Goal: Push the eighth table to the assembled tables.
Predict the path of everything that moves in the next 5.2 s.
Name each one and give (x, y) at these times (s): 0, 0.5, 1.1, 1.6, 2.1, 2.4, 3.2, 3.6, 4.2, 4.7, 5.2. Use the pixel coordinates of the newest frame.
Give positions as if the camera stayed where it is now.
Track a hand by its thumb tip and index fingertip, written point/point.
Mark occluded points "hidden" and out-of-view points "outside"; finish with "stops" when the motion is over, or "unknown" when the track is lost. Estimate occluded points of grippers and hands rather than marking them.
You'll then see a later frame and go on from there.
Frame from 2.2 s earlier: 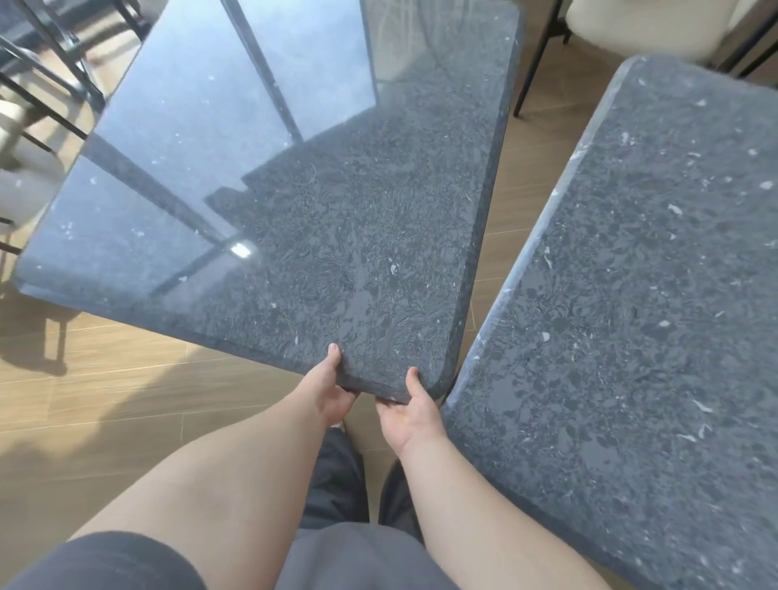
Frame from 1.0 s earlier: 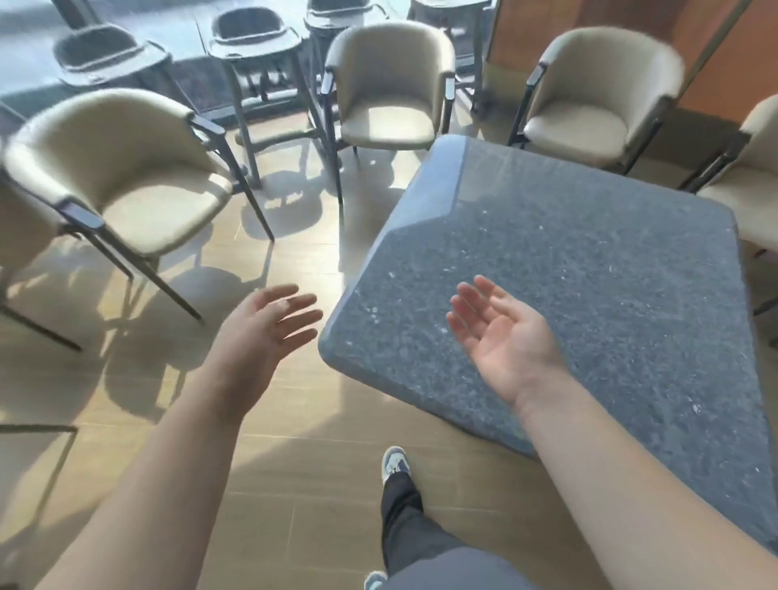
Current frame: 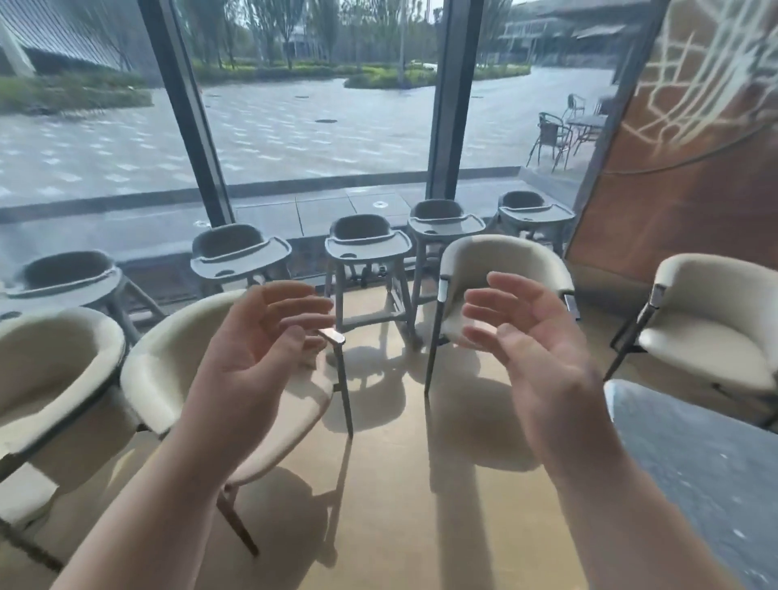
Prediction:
left hand: (296, 331)/(308, 297) (448, 116)/(459, 91) (540, 75)/(546, 58) (642, 107)/(652, 95) outside outside outside outside outside outside outside
right hand: (506, 332)/(492, 287) (584, 123)/(582, 87) (631, 79)/(634, 57) (696, 119)/(706, 101) outside outside outside outside outside outside outside

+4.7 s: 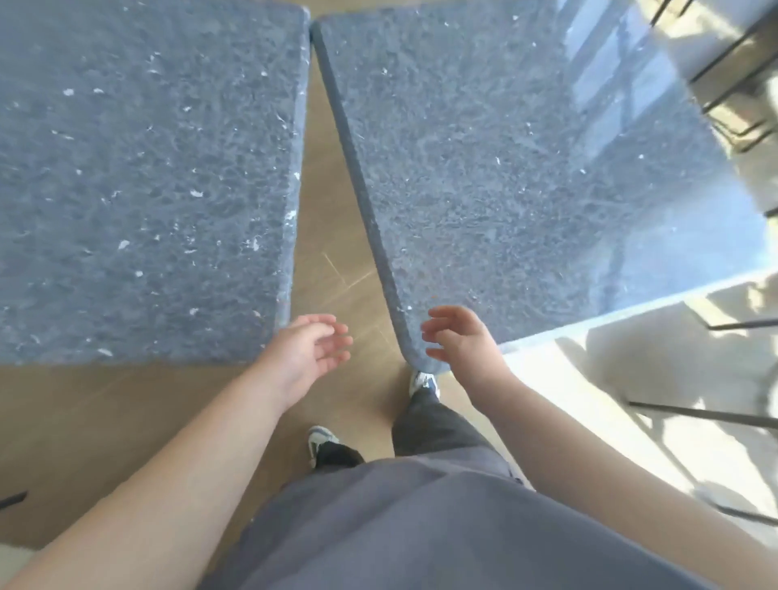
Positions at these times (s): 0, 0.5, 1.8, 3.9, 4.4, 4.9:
dark gray speckled square table: (529, 152) (529, 152) (511, 178) (484, 179) (472, 167) (473, 166)
left hand: (328, 335)/(336, 323) (405, 346)/(401, 360) (402, 329)/(416, 342) (363, 308)/(377, 321) (343, 299)/(358, 313) (337, 295)/(352, 310)
right hand: (445, 341)/(429, 319) (469, 347)/(460, 363) (472, 331)/(456, 342) (435, 313)/(422, 317) (417, 309)/(407, 315) (412, 307)/(404, 316)

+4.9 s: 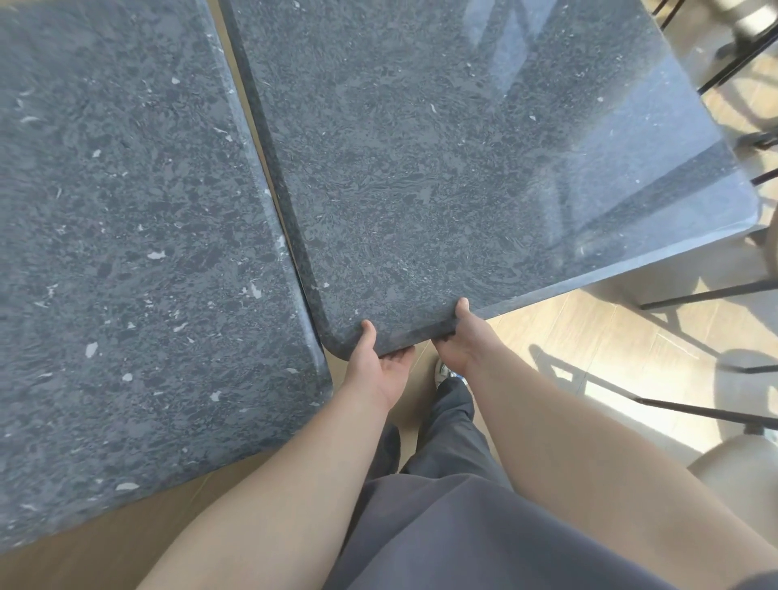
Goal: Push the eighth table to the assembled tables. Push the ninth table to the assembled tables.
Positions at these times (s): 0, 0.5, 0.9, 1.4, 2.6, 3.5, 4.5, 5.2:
dark gray speckled square table: (468, 116) (488, 105) (501, 110) (505, 93) (503, 97) (498, 97) (504, 109) (505, 119)
left hand: (374, 314)/(392, 323) (372, 320)/(386, 328) (379, 334)/(390, 332) (400, 357)/(402, 354) (365, 318)/(374, 321) (386, 338)/(389, 341) (374, 333)/(377, 338) (382, 342)/(381, 343)
right hand: (455, 296)/(444, 308) (453, 301)/(436, 312) (468, 312)/(454, 323) (512, 302)/(498, 316) (540, 262)/(525, 280) (560, 268)/(539, 283) (547, 271)/(533, 287) (551, 277)/(533, 291)

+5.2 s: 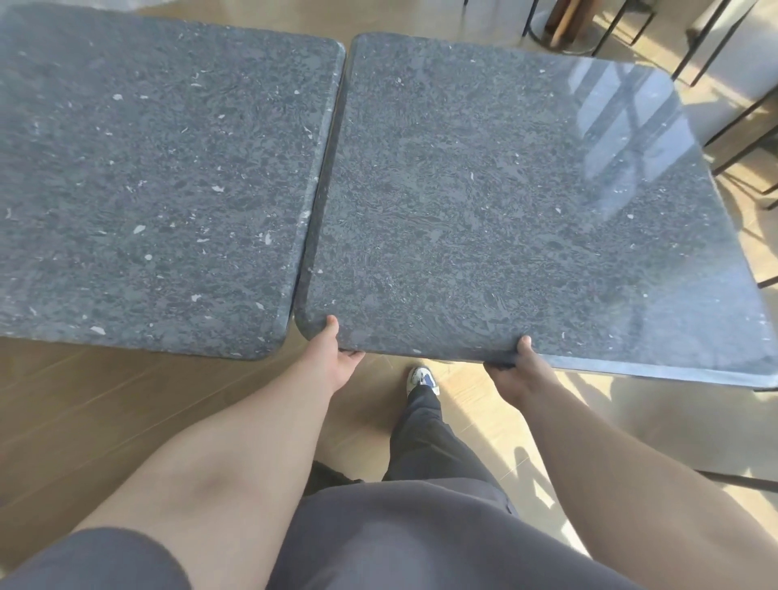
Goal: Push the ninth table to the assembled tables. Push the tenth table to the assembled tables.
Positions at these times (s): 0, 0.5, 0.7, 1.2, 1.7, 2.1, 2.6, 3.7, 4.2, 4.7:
dark gray speckled square table: (523, 189) (530, 191) (530, 191) (532, 194) (532, 194) (517, 196) (493, 206) (497, 188) (510, 181) (526, 197)
left hand: (337, 313)/(342, 323) (351, 343)/(353, 351) (350, 342)/(355, 349) (358, 366)/(364, 367) (382, 377)/(385, 375) (366, 349)/(385, 361) (371, 336)/(390, 354) (344, 320)/(364, 347) (341, 339)/(348, 344) (202, 313)/(219, 296)
right hand: (516, 331)/(498, 341) (535, 355)/(515, 363) (535, 354)/(514, 361) (551, 384)/(538, 393) (531, 366)/(511, 385) (476, 354)/(451, 359) (457, 348)/(441, 359) (436, 347)/(419, 358) (415, 345)/(402, 350) (384, 284)/(369, 282)

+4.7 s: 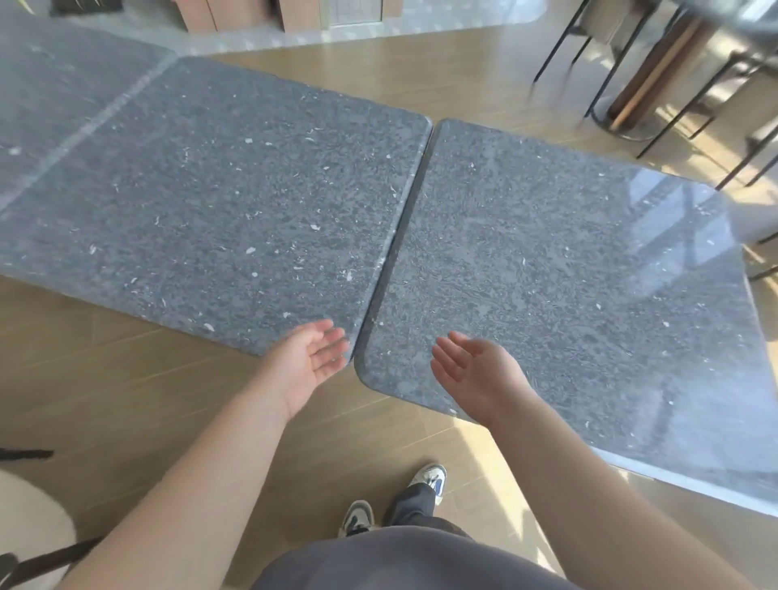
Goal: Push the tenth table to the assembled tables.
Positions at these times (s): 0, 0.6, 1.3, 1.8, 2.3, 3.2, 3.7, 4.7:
left hand: (320, 337)/(332, 326) (169, 277)/(182, 258) (459, 154)/(502, 140) outside outside outside outside outside
right hand: (457, 341)/(443, 336) (459, 270)/(434, 245) outside outside outside outside outside outside

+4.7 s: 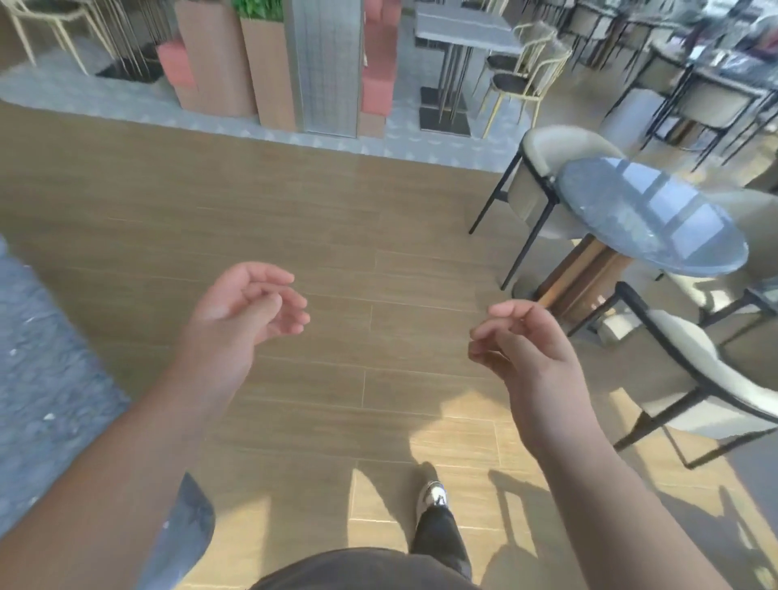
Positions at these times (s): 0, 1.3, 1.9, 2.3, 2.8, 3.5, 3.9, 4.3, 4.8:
dark gray speckled square table: (55, 438) (55, 438) (55, 438) outside outside outside outside outside outside
left hand: (271, 301)/(288, 287) outside (43, 258)/(35, 260) (11, 295)/(36, 297) outside/(24, 301) outside/(27, 298) outside/(19, 295) outside/(22, 295) (3, 274)/(8, 277)
right hand: (500, 337)/(489, 316) (41, 147)/(19, 143) (36, 214)/(23, 213) outside/(14, 271) outside/(16, 284) outside/(24, 288) outside/(21, 288) outside/(9, 282) outside

